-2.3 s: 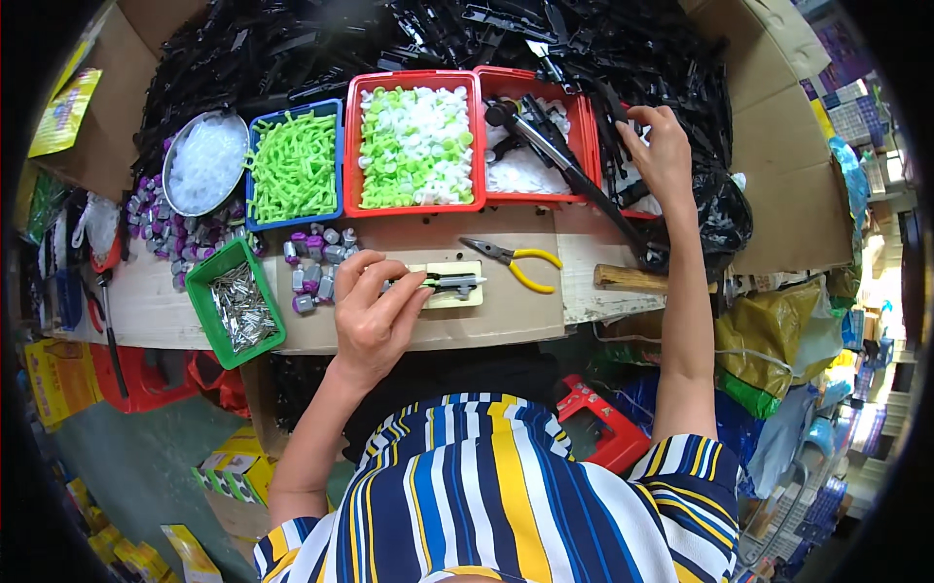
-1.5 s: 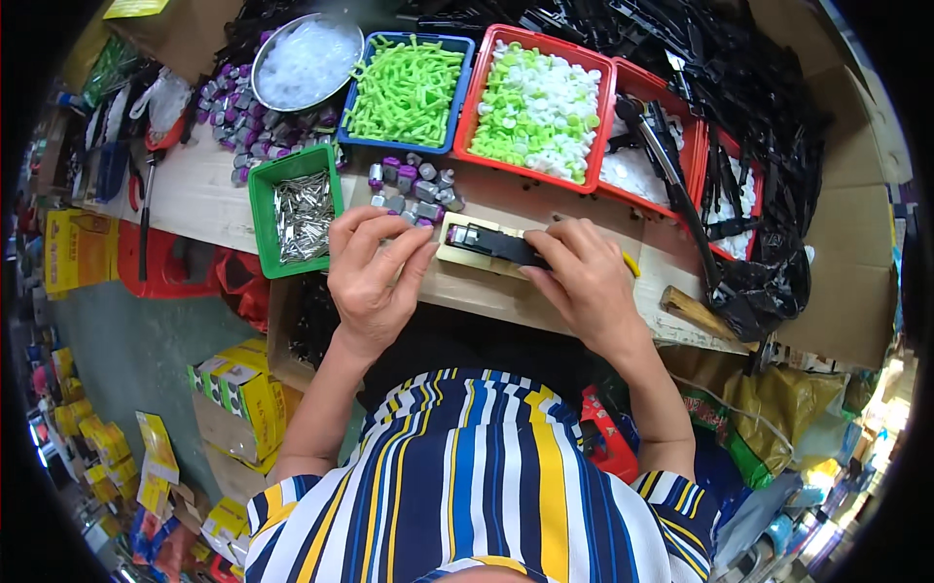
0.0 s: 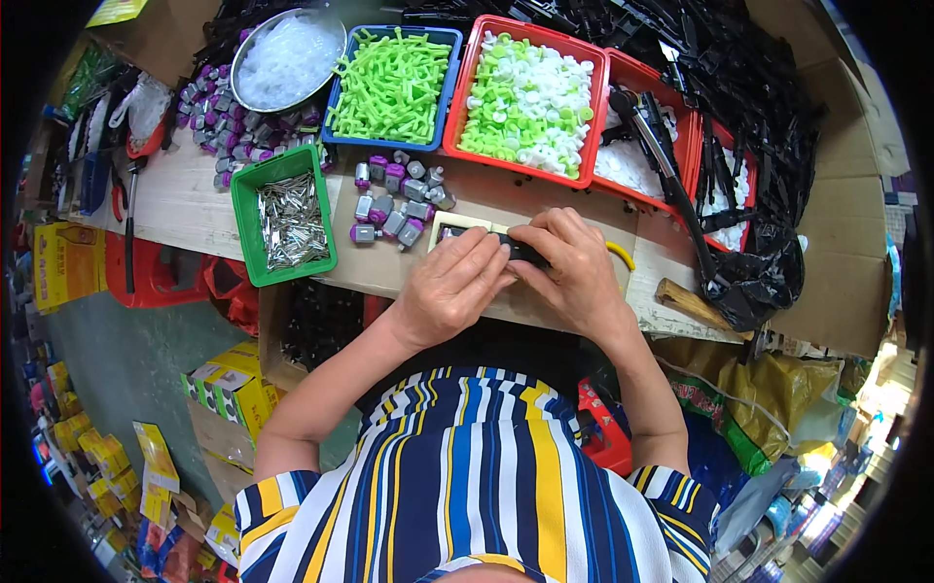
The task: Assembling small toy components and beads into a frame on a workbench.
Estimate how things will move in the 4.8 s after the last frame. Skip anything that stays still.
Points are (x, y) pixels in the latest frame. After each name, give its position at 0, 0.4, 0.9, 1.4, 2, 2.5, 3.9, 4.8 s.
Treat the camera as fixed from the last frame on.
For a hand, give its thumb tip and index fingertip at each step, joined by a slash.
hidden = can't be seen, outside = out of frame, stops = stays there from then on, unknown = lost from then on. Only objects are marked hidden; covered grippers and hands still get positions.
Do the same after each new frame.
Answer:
black plastic toy shell cover: (514, 248) (511, 249) (512, 245) (511, 245) (508, 238) (496, 238) (497, 241) (517, 248)
black toy body with inner parts: (452, 235) (508, 252) (511, 249) (510, 249) hidden hidden hidden (518, 252)
mallet with black handle: (668, 175) (661, 166) (617, 274) (617, 301) (588, 295) (550, 270) (607, 309) (655, 259)
right hand: (520, 264)/(523, 230) (672, 191)/(685, 170) (632, 308)/(635, 289) (614, 332)/(617, 295) (596, 325)/(600, 294) (579, 299)/(576, 257) (609, 330)/(611, 296) (657, 279)/(667, 254)

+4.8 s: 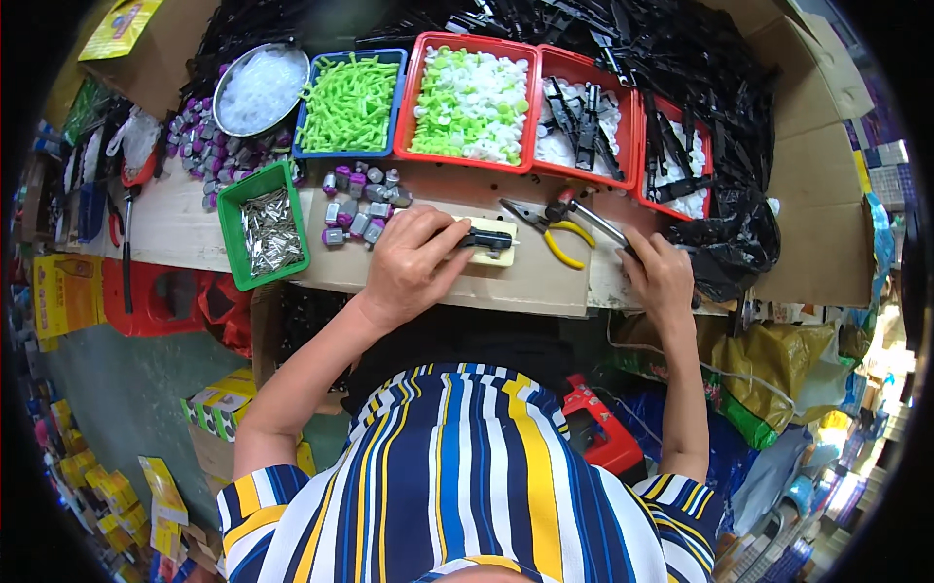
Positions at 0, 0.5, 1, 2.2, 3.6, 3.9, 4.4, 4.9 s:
black plastic toy shell cover: (473, 238) (463, 212) (448, 247) (487, 263) (467, 268) (445, 267) (456, 270) (460, 271)
black toy body with inner parts: (473, 240) (465, 215) (450, 244) (492, 260) (472, 267) (450, 266) (460, 270) (465, 270)
mallet with black handle: (611, 233) (617, 240) (618, 118) (612, 142) stops
yellow-handled pliers: (549, 229) (549, 229) (549, 229) (563, 238) (558, 275) (543, 268) stops
left hand: (462, 255)/(463, 229) (452, 228)/(459, 192) (452, 216)/(470, 203) (514, 269)/(520, 240) (487, 290)/(503, 268) (482, 283)/(479, 248) (489, 291)/(483, 245) (490, 289)/(489, 240)
right hand: (622, 257)/(628, 231) (622, 258)/(634, 240) (616, 130)/(627, 113) (562, 259)/(539, 271) (546, 299)/(564, 279) (539, 290)/(536, 251) (553, 291)/(529, 240) (562, 301)/(532, 243)

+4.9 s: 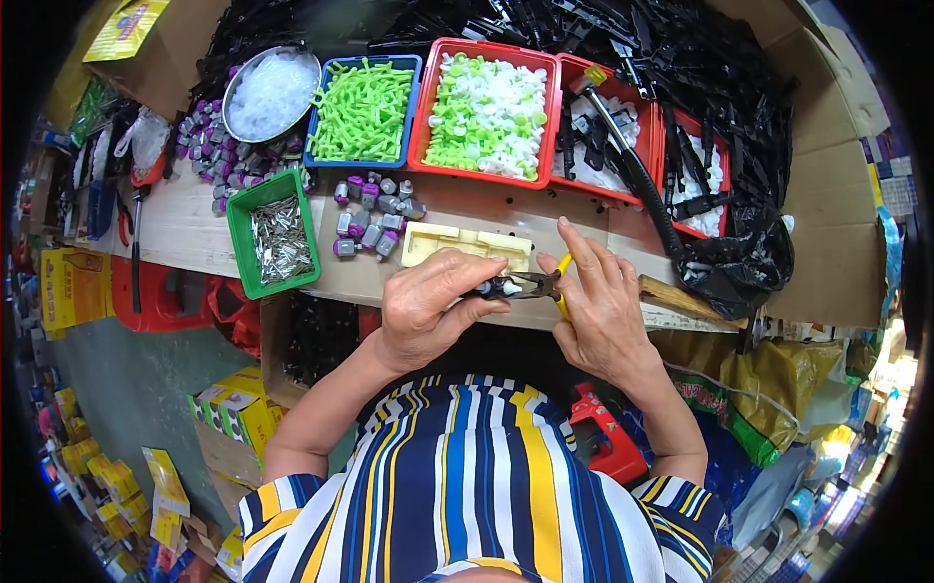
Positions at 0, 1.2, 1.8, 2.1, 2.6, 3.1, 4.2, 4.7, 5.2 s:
yellow-handled pliers: (553, 286) (554, 250) (561, 246) (563, 247) (549, 249) stops
black plastic toy shell half: hidden hidden hidden (488, 23) (478, 87) (461, 204) (438, 249) stops
purple and grey toy piece: hidden hidden hidden hidden hidden hidden (413, 210) (410, 194) (427, 231)
left hand: (504, 307)/(505, 259) (356, 369)/(350, 346) (464, 35)/(456, 15) (469, 15)/outside outside (429, 168)/(429, 146) (393, 263)/(388, 245) (400, 240)/(398, 214) (413, 240)/(425, 223)
right hand: (574, 318)/(547, 260) (568, 284)/(564, 258) (555, 279)/(566, 246) (567, 271)/(574, 247) (578, 183)/(578, 163) (517, 240)/(509, 220) (448, 222)/(443, 201) (412, 205)/(412, 177) (445, 241)/(434, 213)

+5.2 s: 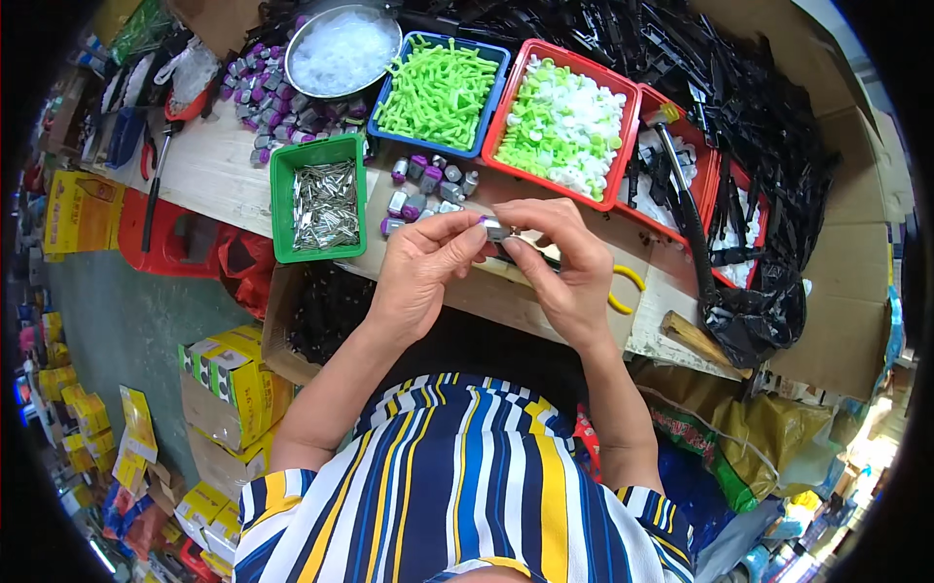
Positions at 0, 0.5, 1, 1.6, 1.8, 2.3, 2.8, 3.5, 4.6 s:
purple and grey toy piece: (493, 229) (506, 246) (493, 241) (484, 243) stops
small white plastic piece: hidden hidden hidden hidden hidden hidden (563, 173) (497, 260) (489, 280)
small metal pin: hidden hidden hidden hidden hidden hidden (336, 194) (478, 272) (481, 277)
left hand: (474, 235)/(488, 220) (492, 262)/(498, 227) (460, 260)/(466, 234) (473, 272)/(479, 242) (472, 275)/(483, 244) (345, 209)/(343, 200) (329, 200)/(328, 193) (465, 281)/(463, 266) (489, 304)/(489, 266)
right hand: (508, 243)/(504, 212) (512, 264)/(519, 236) (504, 257)/(512, 234) (497, 257)/(498, 238) (521, 213)/(524, 198) (526, 120)/(530, 112) (533, 173)/(526, 157) (504, 262)/(494, 250) (498, 282)/(496, 269)

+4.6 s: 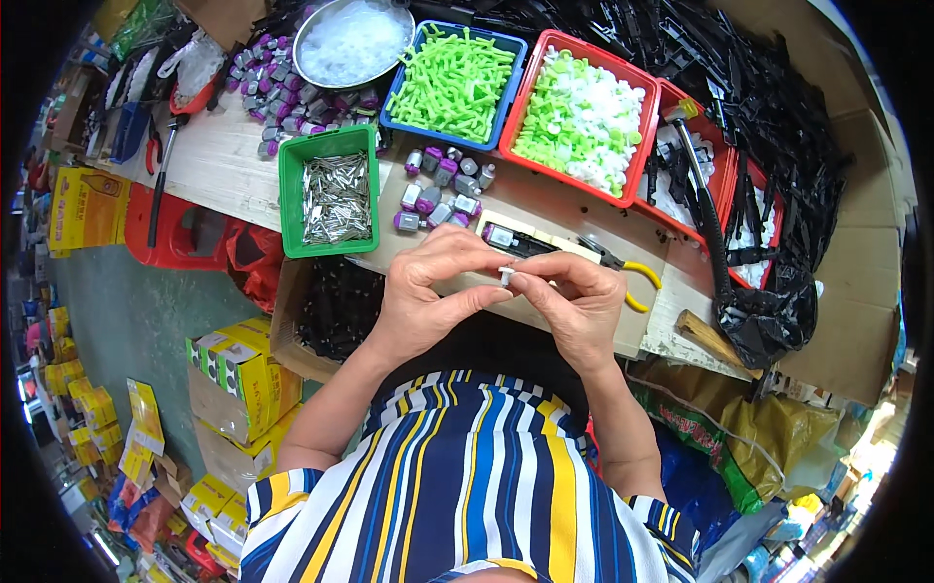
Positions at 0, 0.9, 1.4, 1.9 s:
small white plastic piece: (506, 277) (520, 248) stops
left hand: (506, 302)/(506, 262) (500, 278)/(509, 251) (503, 282)/(513, 257) (505, 284)/(516, 257)
right hand: (515, 279)/(514, 266) (535, 250)/(536, 240) stops

